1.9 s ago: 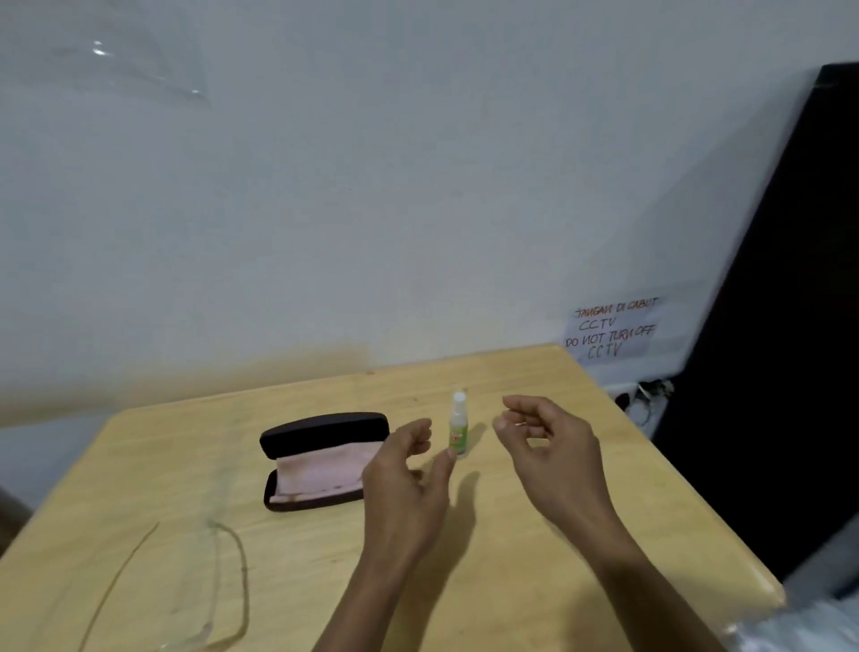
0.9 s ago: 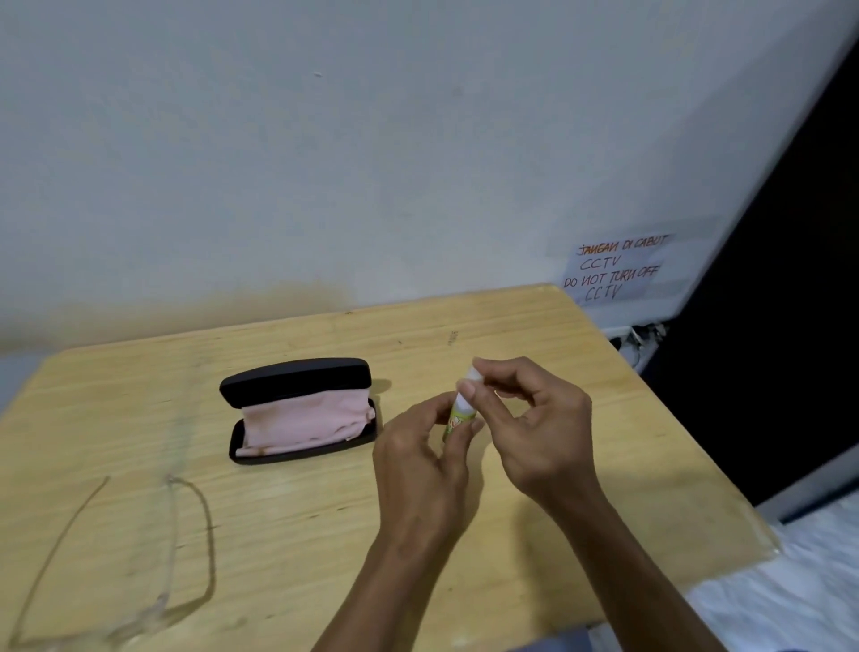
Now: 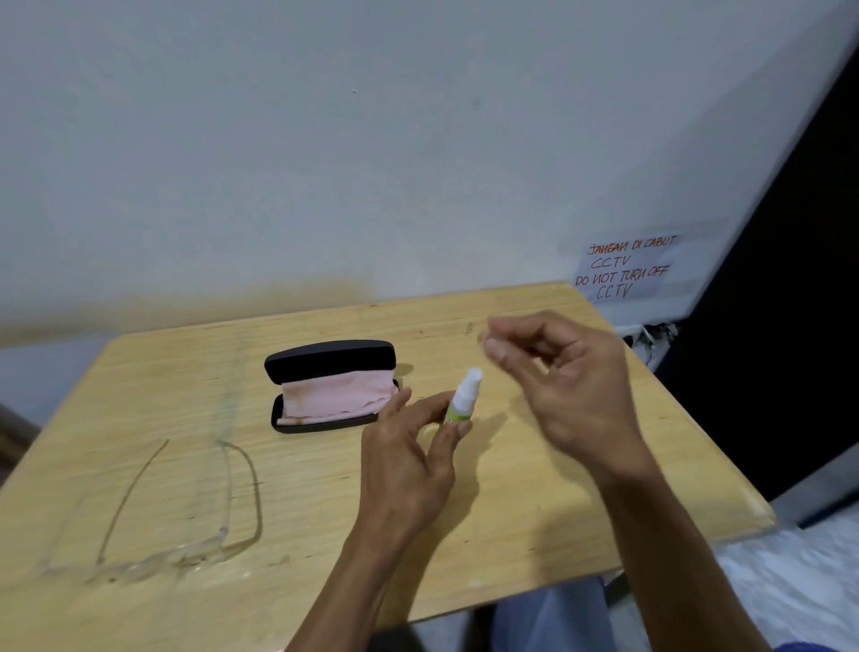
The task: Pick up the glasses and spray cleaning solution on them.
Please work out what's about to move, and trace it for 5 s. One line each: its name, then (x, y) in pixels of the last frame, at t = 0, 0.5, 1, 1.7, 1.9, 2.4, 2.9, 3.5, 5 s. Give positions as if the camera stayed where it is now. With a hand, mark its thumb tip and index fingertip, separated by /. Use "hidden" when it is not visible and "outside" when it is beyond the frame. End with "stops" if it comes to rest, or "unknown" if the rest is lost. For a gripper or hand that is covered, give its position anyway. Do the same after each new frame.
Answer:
small spray bottle with green label: (460, 406) (455, 426) (459, 434) (455, 440) (436, 446) (378, 474) (389, 462) (396, 454) (343, 423)
small clear bottle cap: (487, 337) (536, 411) hidden hidden hidden hidden hidden hidden hidden
clear-framed glasses: (141, 562) (141, 562) (141, 562) (141, 562) (141, 562) (170, 547) (188, 483) (308, 452) (300, 407)
left hand: (459, 416)/(457, 393) (464, 444)/(454, 413) (473, 450)/(462, 420) (407, 480)/(393, 436) (268, 490)/(260, 460) (157, 550)/(160, 529) (149, 498)/(151, 494) (265, 461)/(284, 466) (265, 386)/(264, 401)
right hand: (484, 346)/(487, 330) (534, 413)/(537, 412) (535, 432)/(542, 418) (452, 439)/(464, 399) (437, 437)/(448, 391) (387, 450)/(390, 397) (392, 424)/(376, 370) (376, 409)/(361, 355) (313, 391)/(301, 344)

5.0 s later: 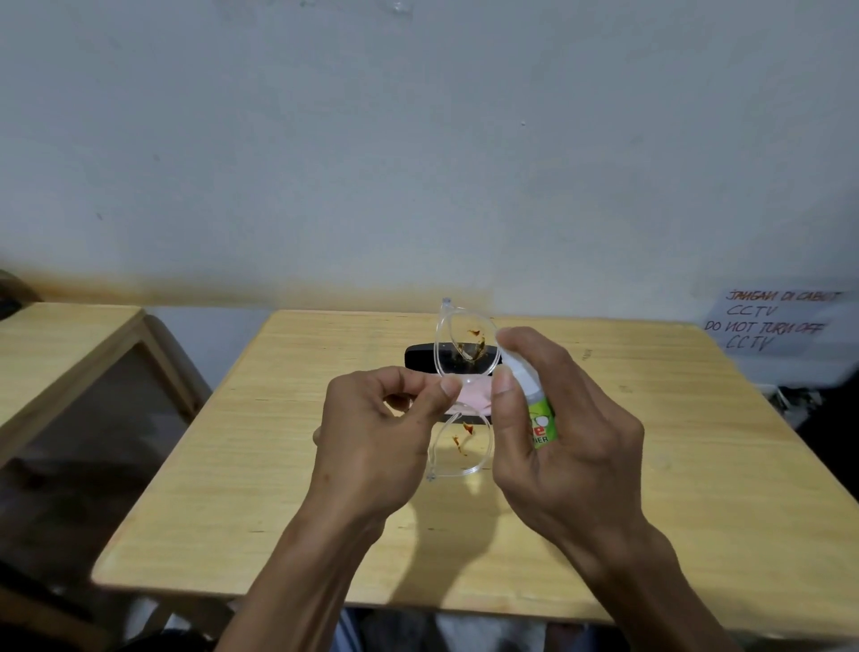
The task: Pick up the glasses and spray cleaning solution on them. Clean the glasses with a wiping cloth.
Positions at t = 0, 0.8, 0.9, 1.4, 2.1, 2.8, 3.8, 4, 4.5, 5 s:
small spray bottle with green label: (534, 407) (475, 469) (478, 466) (469, 448) (482, 400) (531, 417) (630, 402) stops
clear-framed glasses: (463, 391) (420, 357) (418, 359) (375, 377) (399, 384) (401, 393) (394, 407) (381, 410) (352, 406) (347, 402)
left hand: (468, 364)/(461, 376) (411, 342)/(407, 367) (410, 344)/(406, 368) (372, 371)/(369, 381) (395, 382)/(388, 393) (393, 389)/(389, 399) (387, 401)/(383, 406) (373, 402)/(370, 409) (349, 406)/(351, 409) (342, 405)/(348, 407)
right hand: (513, 375)/(505, 334) (450, 437)/(443, 400) (450, 437)/(445, 399) (452, 410)/(430, 397) (466, 361)/(448, 345) (528, 375)/(527, 349) (627, 388)/(651, 366) (573, 381)/(587, 359) (497, 381)/(515, 379) (509, 382)/(513, 386)

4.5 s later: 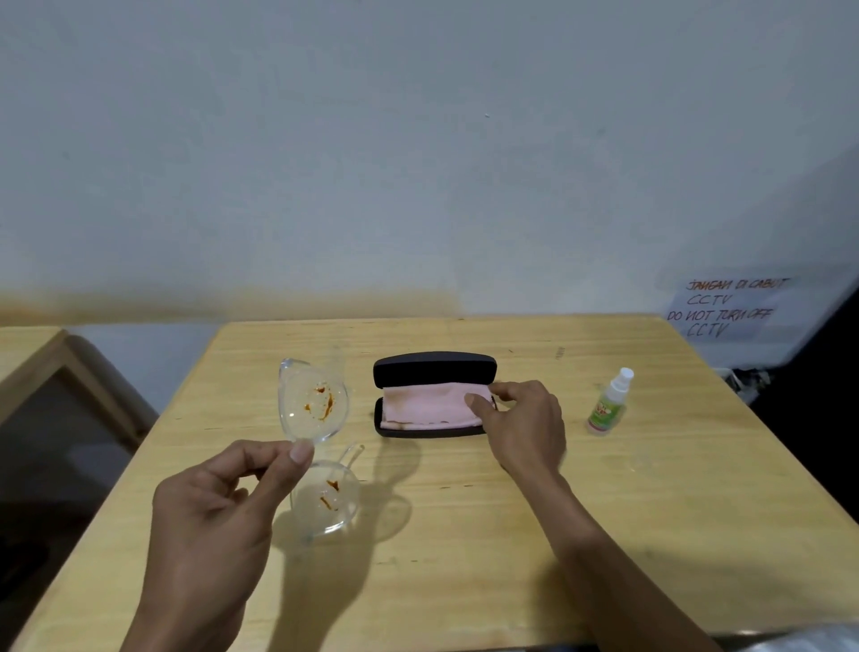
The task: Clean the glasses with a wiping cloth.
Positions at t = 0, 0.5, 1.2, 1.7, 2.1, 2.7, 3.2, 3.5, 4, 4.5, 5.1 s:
clear-framed glasses: (317, 450) (313, 446) (413, 456) (415, 462) (419, 464) (422, 468) (419, 471) (426, 470) stops
pink wiping cloth: (436, 406) (436, 407) (433, 416) (435, 410) (448, 409) (435, 425) (431, 434) (439, 436) (443, 437) (440, 429) (454, 437)
left hand: (314, 446)/(316, 448) (305, 446)/(312, 446) (409, 442)/(405, 463) (411, 444)/(406, 467) (422, 444)/(415, 470) (431, 438)/(429, 460) (426, 444)/(424, 468) (436, 441)/(429, 470) (438, 440)/(431, 468) (436, 445)/(436, 469) (436, 447)/(428, 472)
right hand: (473, 390)/(491, 386) (486, 391)/(490, 395) (445, 363)/(455, 375) (451, 403)/(452, 383) (454, 398)/(467, 357) (445, 396)/(450, 379) (441, 411)/(440, 394) (436, 411)/(438, 404) (442, 411)/(436, 397) (434, 427)/(437, 410) (448, 425)/(450, 406)

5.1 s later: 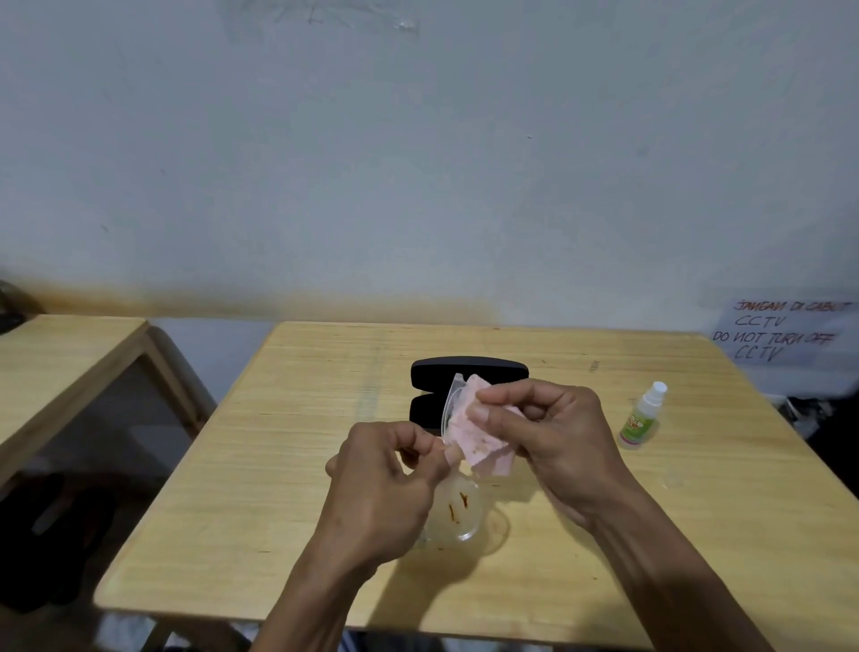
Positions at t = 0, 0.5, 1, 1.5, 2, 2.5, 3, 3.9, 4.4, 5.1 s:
clear-framed glasses: (456, 458) (457, 456) (458, 456) (456, 447) (454, 439) (453, 438) (458, 439) (468, 439) stops
pink wiping cloth: (483, 425) (492, 426) (479, 417) (472, 407) (487, 404) (486, 402) (473, 393) (477, 393) (476, 386) (473, 384)
left hand: (466, 437)/(458, 460) (474, 438)/(467, 463) (469, 435)/(458, 457) (470, 431)/(464, 438) (461, 426)/(459, 440) (462, 423)/(454, 443) (467, 421)/(456, 443) (474, 422)/(468, 441) (469, 424)/(456, 448) (471, 422)/(459, 449)
right hand: (478, 417)/(480, 400) (482, 421)/(489, 408) (460, 412)/(479, 402) (456, 407)/(468, 395) (472, 397)/(479, 384) (473, 394)/(481, 375) (469, 391)/(475, 369) (463, 394)/(473, 380) (470, 383)/(479, 368) (454, 389)/(474, 374)

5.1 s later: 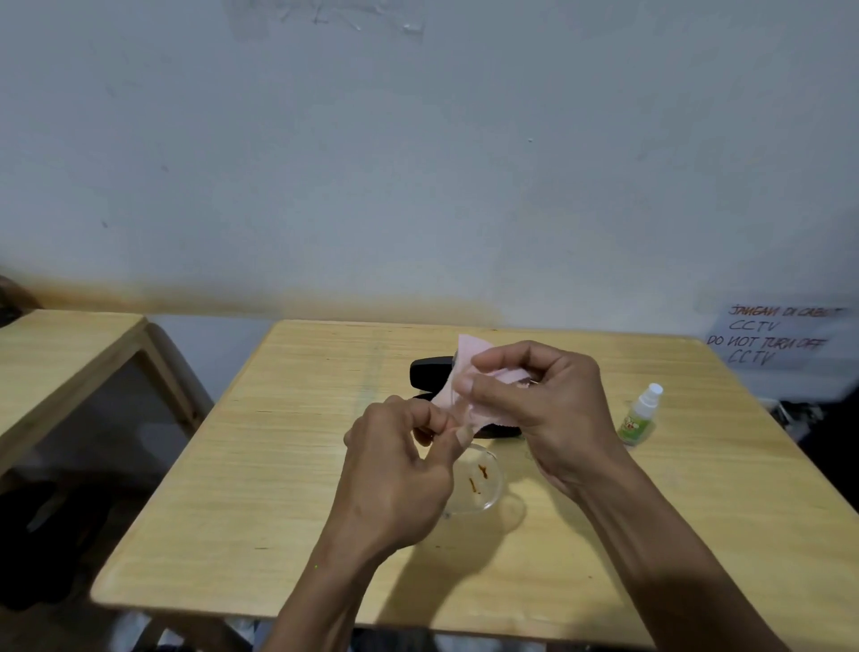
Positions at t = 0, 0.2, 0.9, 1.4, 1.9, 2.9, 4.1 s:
clear-framed glasses: (470, 436) (466, 441) (431, 402) (456, 389) (465, 379) (451, 379) (463, 380)
pink wiping cloth: (474, 383) (483, 394) (505, 392) (488, 416) (487, 416) (482, 428) (492, 412)
left hand: (471, 421)/(459, 447) (469, 424)/(456, 446) (423, 394)/(425, 411) (447, 381)/(450, 397) (459, 373)/(462, 387) (446, 371)/(446, 390) (463, 372)/(458, 391)
right hand: (455, 388)/(475, 373) (468, 387)/(485, 375) (519, 388)/(517, 376) (486, 417)/(481, 400) (476, 428)/(476, 408) (474, 435)/(481, 423) (476, 406)/(498, 406)

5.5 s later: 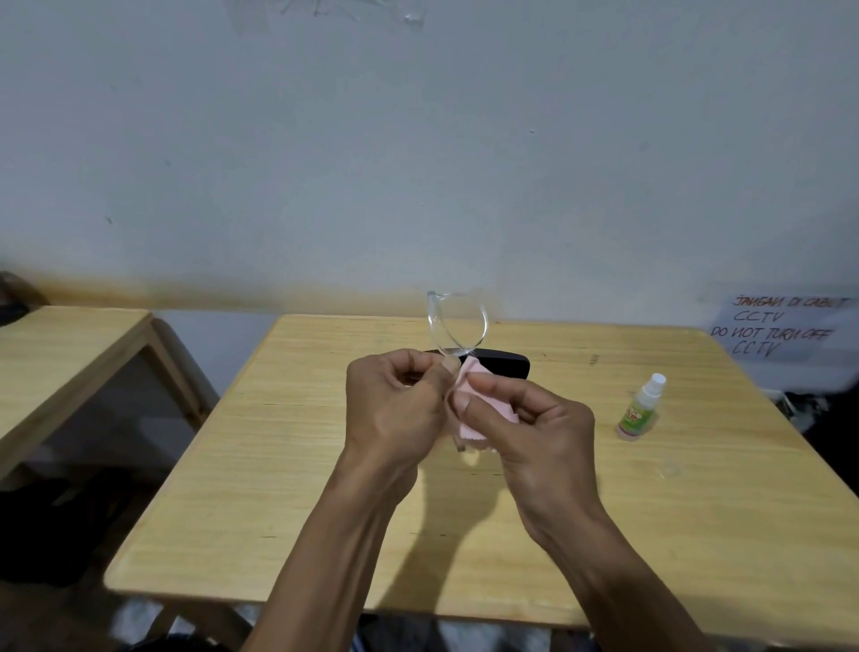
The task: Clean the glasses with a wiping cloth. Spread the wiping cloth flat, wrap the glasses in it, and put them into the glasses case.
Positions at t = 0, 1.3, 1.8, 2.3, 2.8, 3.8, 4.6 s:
clear-framed glasses: (458, 366) (447, 359) (410, 396) (347, 491) (353, 489) (394, 469) (394, 469)
pink wiping cloth: (481, 402) (488, 418) (527, 403) (547, 438) (555, 458) (545, 473) (537, 483)
left hand: (454, 360)/(459, 377) (439, 355)/(439, 373) (399, 385)/(397, 405) (345, 468)/(348, 473) (357, 478)/(359, 455) (526, 453)/(524, 470) (489, 404)/(476, 454)
right hand: (455, 403)/(468, 376) (475, 416)/(487, 410) (527, 388)/(545, 364) (550, 420)/(560, 400) (558, 436)/(570, 418) (548, 444)/(527, 439) (549, 477)/(548, 446)

